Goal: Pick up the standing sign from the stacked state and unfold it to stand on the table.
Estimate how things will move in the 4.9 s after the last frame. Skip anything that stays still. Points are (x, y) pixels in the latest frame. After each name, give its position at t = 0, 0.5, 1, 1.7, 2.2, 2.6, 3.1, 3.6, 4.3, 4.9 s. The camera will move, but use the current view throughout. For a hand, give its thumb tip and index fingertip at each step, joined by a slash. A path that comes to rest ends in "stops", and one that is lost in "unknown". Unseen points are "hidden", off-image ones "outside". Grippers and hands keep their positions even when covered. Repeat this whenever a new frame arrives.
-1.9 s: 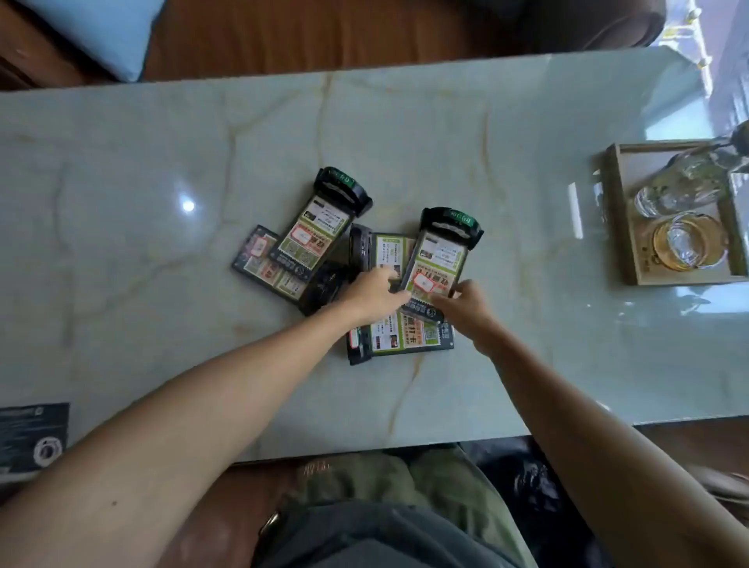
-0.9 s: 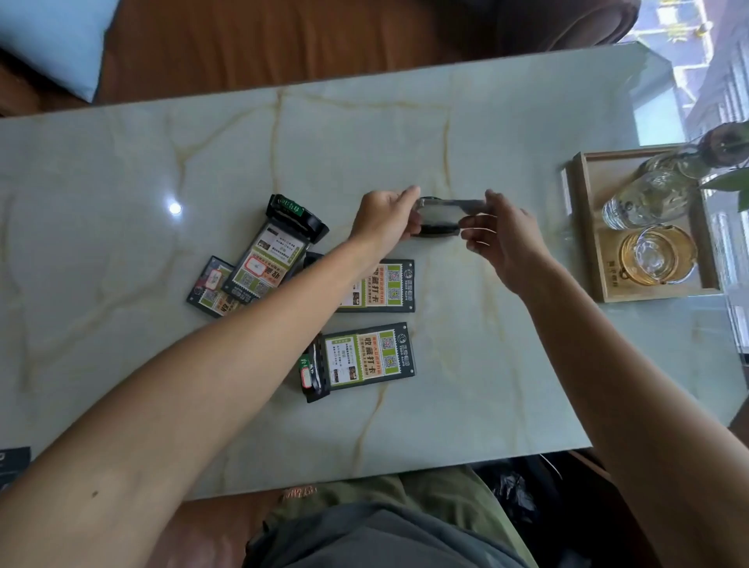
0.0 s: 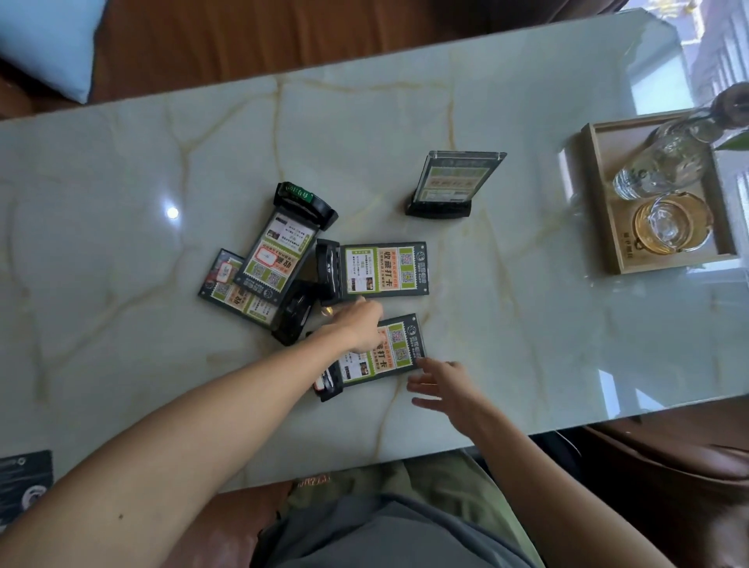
acrylic sign with black base: (374, 354) (436, 305) (495, 242) (489, 240) stops
acrylic sign with black base: (374, 269) (374, 269) (374, 269) (383, 267) (379, 262) (395, 237) (402, 247) stops
acrylic sign with black base: (286, 242) (286, 242) (286, 242) (286, 242) (286, 242) (286, 242) (286, 242) (290, 242) (288, 204) (289, 189)
left hand: (384, 337)/(379, 323) (427, 288)/(426, 281) (477, 236)/(469, 235) (374, 264)/(377, 240) (362, 250)/(366, 244) (368, 235)/(364, 231) (321, 236)/(323, 232) (256, 253)/(246, 241) (244, 192)/(251, 204) (207, 243)/(200, 240)
right hand: (419, 363)/(412, 373) (465, 298)/(460, 292) (527, 236)/(527, 236) (411, 313)/(404, 314) (399, 276)/(393, 275) (421, 239)/(421, 245) (411, 262)/(420, 267) (306, 264)/(306, 268) (317, 211)/(306, 210) (288, 249)/(280, 253)

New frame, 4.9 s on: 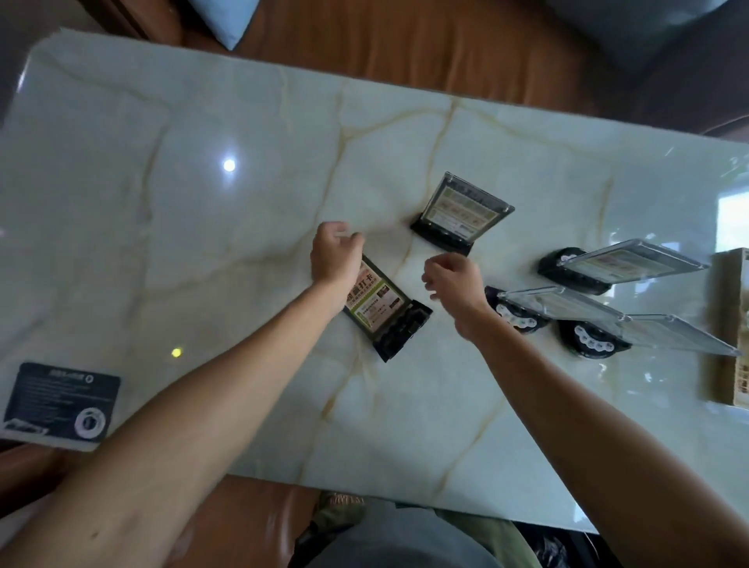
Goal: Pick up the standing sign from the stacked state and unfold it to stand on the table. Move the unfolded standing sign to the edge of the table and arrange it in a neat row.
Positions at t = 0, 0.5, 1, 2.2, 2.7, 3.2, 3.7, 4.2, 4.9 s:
acrylic sign with black base: (617, 265) (617, 265) (617, 265) (617, 265) (619, 269) (611, 251) (718, 144) outside outside
acrylic sign with black base: (644, 335) (644, 335) (644, 335) (644, 335) (641, 337) (718, 290) outside outside outside
acrylic sign with black base: (379, 305) (373, 303) (425, 317) (430, 338) stops
left hand: (361, 239)/(351, 231) (354, 307)/(353, 309) (401, 312)/(398, 304) (720, 283)/(723, 230) (667, 277)/(680, 248) (685, 226)/(687, 227) outside outside outside
right hand: (433, 271)/(425, 272) (398, 295)/(393, 291) (451, 314)/(453, 310) (708, 330)/outside (698, 342)/(683, 325) outside outside outside outside

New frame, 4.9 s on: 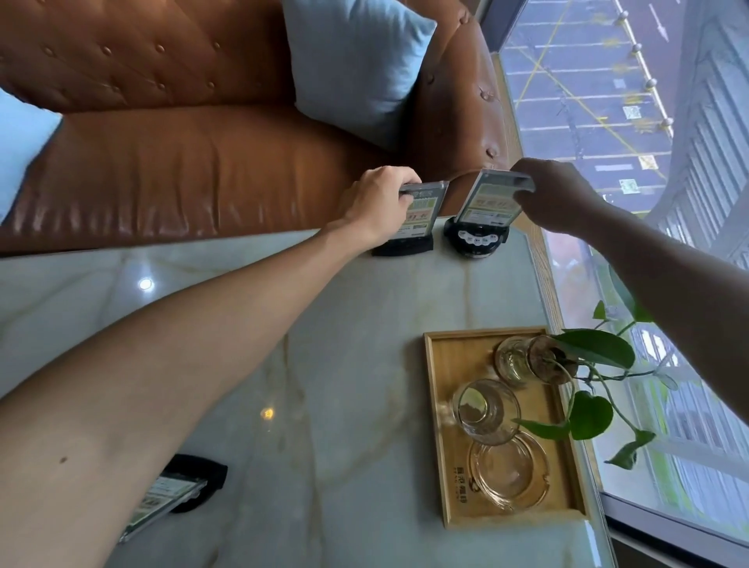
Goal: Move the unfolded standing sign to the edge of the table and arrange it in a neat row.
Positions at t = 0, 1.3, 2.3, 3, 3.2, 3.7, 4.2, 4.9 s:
acrylic sign with black base: (413, 219) (438, 203) stops
acrylic sign with black base: (173, 492) (173, 492) (291, 257) (321, 231) stops
acrylic sign with black base: hidden (45, 427) (178, 282) (235, 238) (232, 241) (220, 235) stops
acrylic sign with black base: outside outside outside outside outside outside outside (14, 487)
left hand: (405, 197)/(418, 189) outside (135, 259)/(161, 250) (215, 211)/(236, 208) (212, 218)/(227, 198) (1, 367)/(10, 328) outside outside
right hand: (527, 192)/(511, 180) (58, 546)/(98, 463) (290, 233)/(285, 229) (328, 207)/(325, 202) (327, 212)/(326, 195) (59, 378)/(81, 299) outside (4, 478)/(4, 474)

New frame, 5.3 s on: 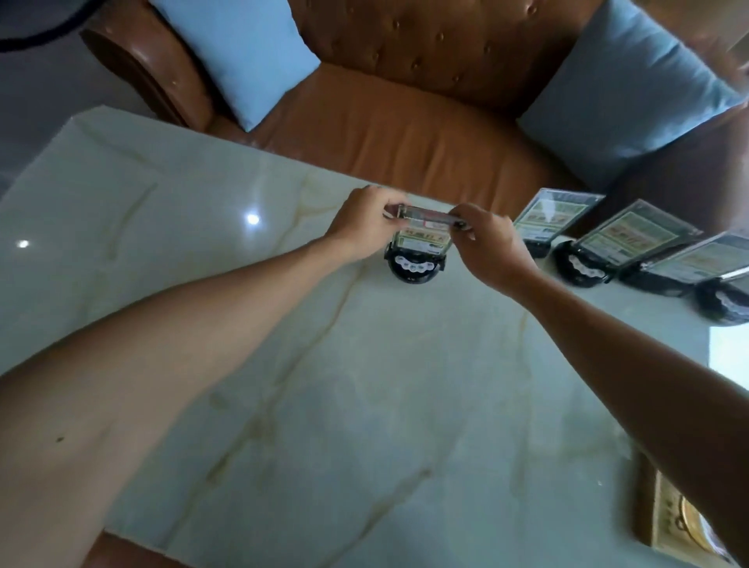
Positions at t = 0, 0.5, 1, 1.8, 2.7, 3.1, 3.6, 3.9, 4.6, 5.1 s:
acrylic sign with black base: (691, 263) (691, 263) (691, 263) (679, 261) (688, 271) (707, 264) (726, 264) (738, 263) outside outside
acrylic sign with black base: (728, 299) (728, 299) (728, 299) outside outside outside outside outside outside outside
acrylic sign with black base: (419, 242) (450, 209) (475, 189) stops
left hand: (404, 225)/(410, 216) (439, 188)/(446, 183) (504, 158)/(507, 133) outside (745, 243)/outside outside outside outside outside (639, 215)/(641, 214)
right hand: (462, 224)/(448, 219) (488, 187)/(481, 186) (580, 184)/(568, 171) outside outside outside outside outside outside (685, 223)/(673, 220)

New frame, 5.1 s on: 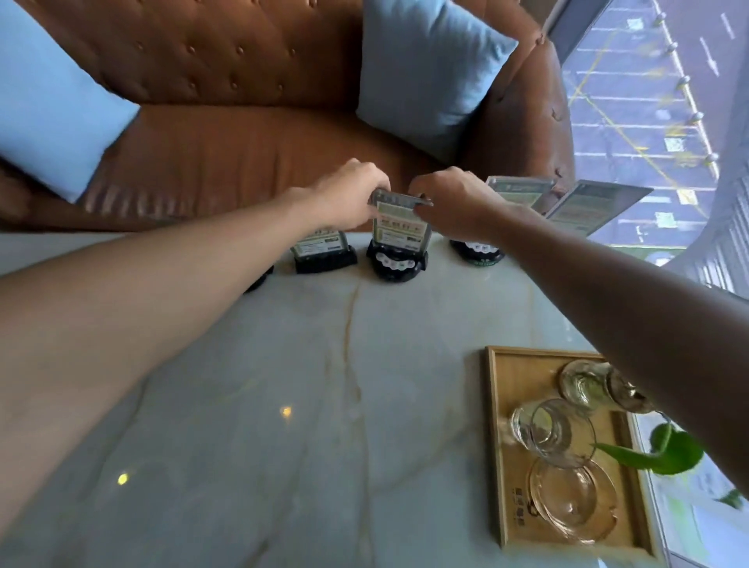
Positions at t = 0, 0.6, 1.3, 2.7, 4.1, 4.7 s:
acrylic sign with black base: (399, 234) (423, 219) (424, 218) (364, 227) stops
acrylic sign with black base: (322, 247) (322, 247) (322, 247) (293, 256) (338, 220) (339, 219)
left hand: (378, 210)/(386, 206) (406, 187)/(412, 186) (407, 186)/(412, 185) (334, 266)/(309, 258) (317, 189)/(327, 189) (318, 191)/(326, 190)
right hand: (423, 206)/(419, 204) (450, 186)/(441, 185) (454, 185)/(443, 186) (345, 208)/(327, 177) (359, 182)/(366, 183) (364, 184)/(371, 185)

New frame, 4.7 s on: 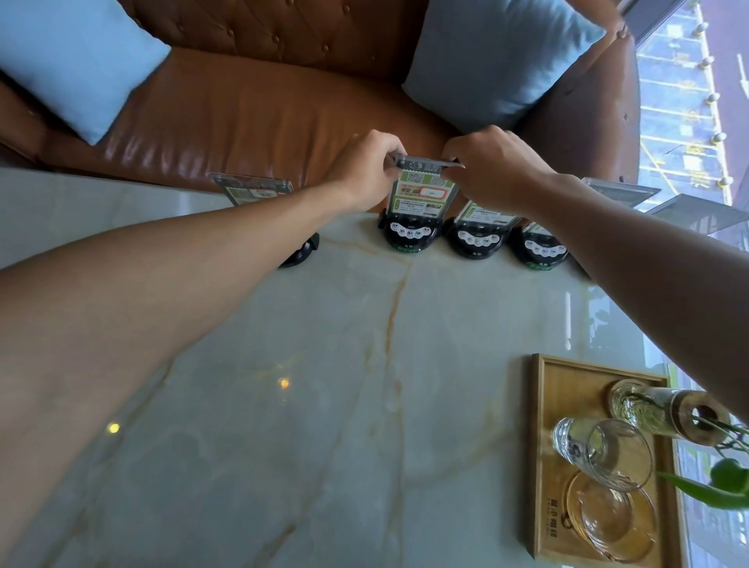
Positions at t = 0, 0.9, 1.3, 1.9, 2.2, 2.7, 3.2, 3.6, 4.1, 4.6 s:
acrylic sign with black base: (418, 203) (392, 211) stops
acrylic sign with black base: (272, 214) (272, 214) (241, 245) (231, 238) (243, 206) (286, 199) (275, 201) (310, 192) (317, 193) (322, 195)
left hand: (393, 168)/(401, 168) (287, 157)/(278, 166) (279, 185)/(244, 210) (233, 230)/(226, 213) (233, 175)/(242, 171) (291, 171)/(288, 171) (294, 180)/(289, 144) (299, 161)/(300, 144) (304, 153)/(311, 154) (313, 156)/(321, 157)
right hand: (448, 167)/(452, 168) (380, 140)/(382, 135) (301, 161)/(284, 156) (253, 203)/(248, 198) (271, 175)/(284, 179) (310, 143)/(308, 145) (281, 197)/(297, 191) (345, 149)/(338, 158) (352, 150)/(338, 159) (359, 154)/(343, 159)

